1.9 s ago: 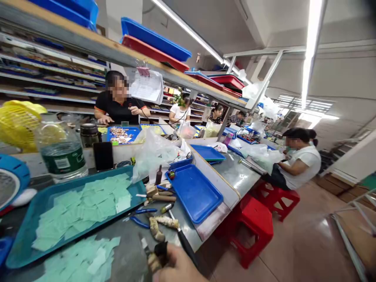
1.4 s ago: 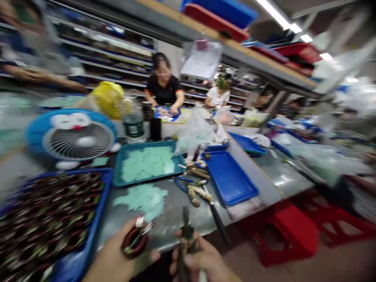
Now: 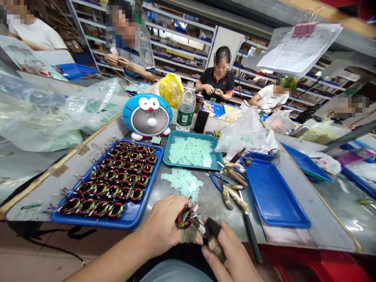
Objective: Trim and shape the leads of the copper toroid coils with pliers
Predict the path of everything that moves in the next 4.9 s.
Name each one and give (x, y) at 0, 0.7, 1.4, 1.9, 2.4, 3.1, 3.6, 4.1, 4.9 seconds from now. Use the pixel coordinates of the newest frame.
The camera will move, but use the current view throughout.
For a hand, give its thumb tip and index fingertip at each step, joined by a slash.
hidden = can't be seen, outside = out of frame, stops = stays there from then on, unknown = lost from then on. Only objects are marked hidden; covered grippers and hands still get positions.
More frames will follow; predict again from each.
copper-wound toroid coil: (184, 217) (185, 221) (182, 222) (184, 222) (171, 212) (179, 230) (178, 235) (176, 230) (184, 228)
flat-nose pliers with taped handles: (208, 235) (212, 234) (210, 235) (213, 237) (208, 221) (209, 238) (215, 235) (216, 232) (218, 232)
left hand: (203, 238)/(188, 216) (203, 231)/(187, 222) (201, 235)/(187, 223) (204, 231)/(190, 223) (188, 219)/(177, 209) (190, 232)/(184, 229) (189, 252)/(182, 240) (189, 241)/(182, 234) (197, 235)/(191, 229)
right hand: (210, 249)/(204, 222) (216, 241)/(206, 223) (206, 249)/(197, 227) (210, 248)/(206, 242) (206, 228)/(201, 208) (202, 252)/(196, 238) (222, 239)/(209, 216) (213, 244)/(206, 222) (217, 241)/(210, 222)

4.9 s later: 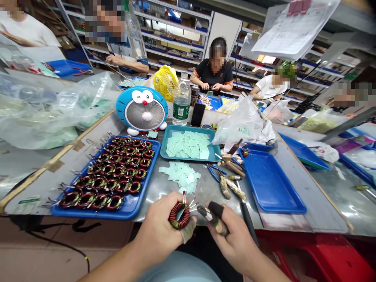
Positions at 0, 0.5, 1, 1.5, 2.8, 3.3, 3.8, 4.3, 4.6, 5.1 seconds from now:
copper-wound toroid coil: (179, 215) (171, 219) (176, 227) (175, 239) (178, 231) (181, 223) (183, 219) (185, 201) (176, 208) (181, 221)
flat-nose pliers with taped handles: (213, 219) (214, 225) (213, 224) (217, 223) (214, 235) (216, 229) (217, 225) (218, 204) (215, 211) (219, 223)
left hand: (192, 222)/(186, 216) (182, 227)/(177, 215) (191, 257)/(183, 222) (176, 265)/(178, 238) (185, 247)/(182, 229) (195, 250)/(184, 222) (202, 233)/(188, 221) (200, 210)/(186, 208) (193, 233)/(180, 208) (197, 236)/(187, 220)
right hand: (213, 227)/(205, 210) (208, 238)/(204, 220) (216, 241)/(217, 238) (219, 236)/(217, 231) (216, 255)/(217, 251) (218, 248)/(218, 243) (219, 238)/(223, 238) (227, 218)/(220, 217) (220, 221)/(215, 220) (218, 238)/(216, 234)

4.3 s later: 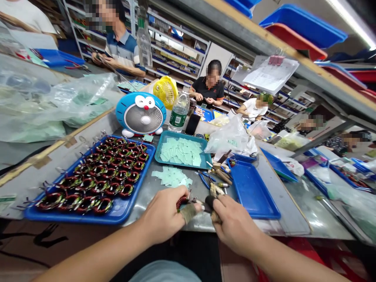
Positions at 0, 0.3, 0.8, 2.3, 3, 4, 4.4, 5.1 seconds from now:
copper-wound toroid coil: (183, 204) (173, 212) (179, 222) (182, 255) (183, 254) (181, 231) (183, 230) (177, 233)
flat-nose pliers with taped handles: (210, 209) (208, 216) (212, 226) (210, 246) (212, 244) (209, 239) (209, 240) (215, 227)
left hand: (197, 212)/(184, 211) (190, 235)/(177, 212) (194, 236)/(185, 222) outside/(189, 252) outside/(189, 251) (198, 258)/(182, 231) (200, 242)/(183, 231) (185, 272)/(183, 227)
right hand: (218, 222)/(212, 222) (212, 225)/(208, 223) (210, 240)/(209, 237) (212, 256)/(207, 249) (221, 247)/(209, 235) (212, 260)/(209, 249) (210, 258)/(207, 250) (220, 240)/(211, 223)

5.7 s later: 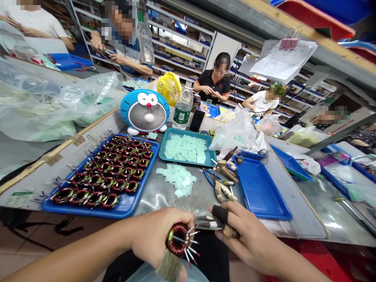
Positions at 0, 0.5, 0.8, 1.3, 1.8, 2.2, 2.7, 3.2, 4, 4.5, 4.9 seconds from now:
copper-wound toroid coil: (178, 239) (180, 227) (183, 229) (173, 240) (167, 215) (172, 226) (176, 225) (170, 220) (169, 207) (171, 210) (177, 223)
flat-nose pliers with taped handles: (218, 224) (213, 220) (216, 216) (207, 231) (205, 211) (203, 226) (205, 229) (207, 221) (213, 214) (198, 214) (203, 218)
left hand: outside/(185, 241) (193, 277)/(189, 224) (203, 248)/(196, 220) (188, 269)/(184, 237) (182, 236)/(176, 211) (187, 249)/(180, 219) (191, 246)/(185, 219) (188, 236)/(181, 214) (164, 190)/(179, 201) (165, 195)/(186, 201) (170, 233)/(170, 195)
right hand: (221, 232)/(211, 218) (223, 224)/(216, 225) (224, 221)/(210, 211) (204, 243)/(197, 228) (197, 225)/(196, 207) (195, 241)/(190, 221) (201, 241)/(197, 219) (199, 232)/(198, 213) (202, 220)/(202, 210) (184, 220)/(185, 206) (189, 223)/(191, 215)

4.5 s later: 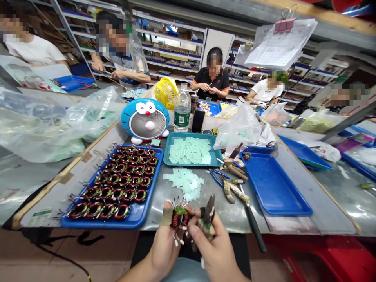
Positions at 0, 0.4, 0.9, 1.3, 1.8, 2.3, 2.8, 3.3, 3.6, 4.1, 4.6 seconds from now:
copper-wound toroid coil: (180, 218) (188, 231) (180, 229) (176, 216) (181, 211) (179, 210) (181, 221) (189, 216) (190, 214) (186, 214) (182, 225)
flat-nose pliers with taped handles: (207, 220) (214, 224) (205, 218) (213, 229) (203, 228) (203, 226) (206, 230) (211, 231) (210, 223) (211, 222) (217, 222)
left hand: (172, 203)/(195, 207) (180, 242)/(178, 202) (188, 236)/(190, 217) (188, 223)/(185, 209) (190, 214)/(185, 196) (193, 220)/(187, 208) (190, 235)/(187, 225) (199, 223)/(196, 217) (195, 221)/(195, 214) (198, 223)/(192, 214) (199, 242)/(191, 229)
right hand: (193, 227)/(193, 212) (199, 230)/(201, 221) (191, 224)/(194, 214) (208, 238)/(206, 226) (205, 236)/(201, 222) (210, 234)/(201, 225) (202, 245)/(202, 241) (206, 240)/(206, 235) (213, 228)/(213, 231) (212, 229)/(208, 216) (227, 230)/(223, 231)

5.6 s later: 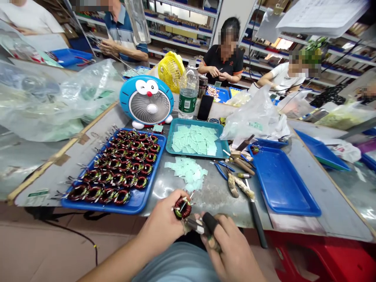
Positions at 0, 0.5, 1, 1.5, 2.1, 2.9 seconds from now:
copper-wound toroid coil: (182, 208) (184, 208) (188, 219) (191, 215) (188, 207) (191, 214)
flat-nose pliers with taped handles: (206, 232) (208, 231) (219, 229) (219, 224) (213, 216) (224, 215)
left hand: (196, 221)/(190, 209) (194, 218)/(189, 209) (197, 241)/(195, 224) (201, 239)/(197, 220) (202, 225)/(191, 214) (206, 231)/(194, 220)
right hand: (211, 237)/(201, 218) (218, 237)/(207, 221) (218, 241)/(215, 234) (218, 233)/(216, 229) (220, 219)/(209, 204) (230, 219)/(221, 214)

